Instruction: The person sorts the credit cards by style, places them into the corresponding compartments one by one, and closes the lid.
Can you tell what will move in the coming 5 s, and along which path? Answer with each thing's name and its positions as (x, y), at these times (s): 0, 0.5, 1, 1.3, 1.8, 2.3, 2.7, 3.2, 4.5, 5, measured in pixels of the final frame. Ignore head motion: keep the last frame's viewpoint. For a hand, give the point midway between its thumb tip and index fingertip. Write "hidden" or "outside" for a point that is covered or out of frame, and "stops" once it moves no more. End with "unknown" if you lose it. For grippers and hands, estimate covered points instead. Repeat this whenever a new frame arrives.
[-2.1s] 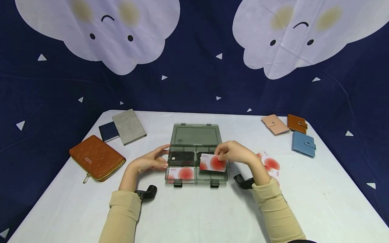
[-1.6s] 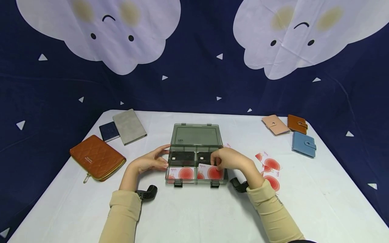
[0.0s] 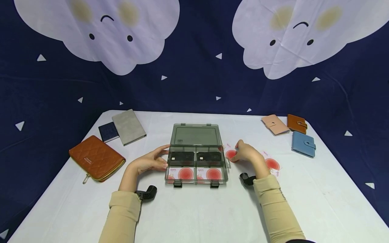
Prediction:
red and white credit card: (230, 153) (233, 152) (233, 151) (235, 148) (218, 136) (189, 163) (182, 173) stops
red and white credit card: (271, 163) (271, 163) (271, 163) (271, 163) (271, 163) (271, 163) (271, 163) (271, 163) hidden (253, 161)
right hand: (234, 154) (237, 155) (239, 156) (243, 148) (224, 137) (197, 157) (192, 168) (190, 170) unknown

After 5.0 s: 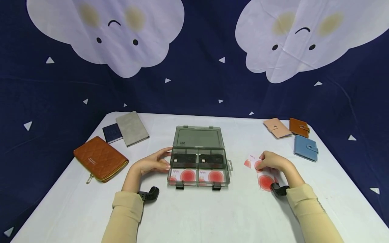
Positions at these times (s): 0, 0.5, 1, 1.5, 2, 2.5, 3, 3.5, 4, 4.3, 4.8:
red and white credit card: (255, 163) (248, 151) (242, 147) (215, 164) (211, 175) stops
red and white credit card: (265, 180) (265, 180) (265, 180) (265, 180) (265, 180) (265, 180) (255, 166) (253, 165) (247, 156) (245, 155) (234, 143)
right hand: (260, 166) (254, 149) (248, 143) (221, 157) (216, 171) (218, 171) (250, 167) (254, 169) (250, 157) (250, 158) (242, 141)

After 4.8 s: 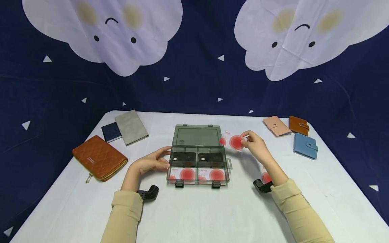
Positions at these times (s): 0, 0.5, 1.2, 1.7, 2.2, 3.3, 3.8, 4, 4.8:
red and white credit card: (233, 141) (198, 159) (183, 173) stops
red and white credit card: (267, 175) (267, 175) (267, 175) (267, 175) hidden (243, 148) (244, 146) (237, 139) (211, 174)
right hand: (242, 140) (208, 154) (193, 170) (208, 162) (258, 171) (247, 148) (249, 143) (242, 137) (217, 167)

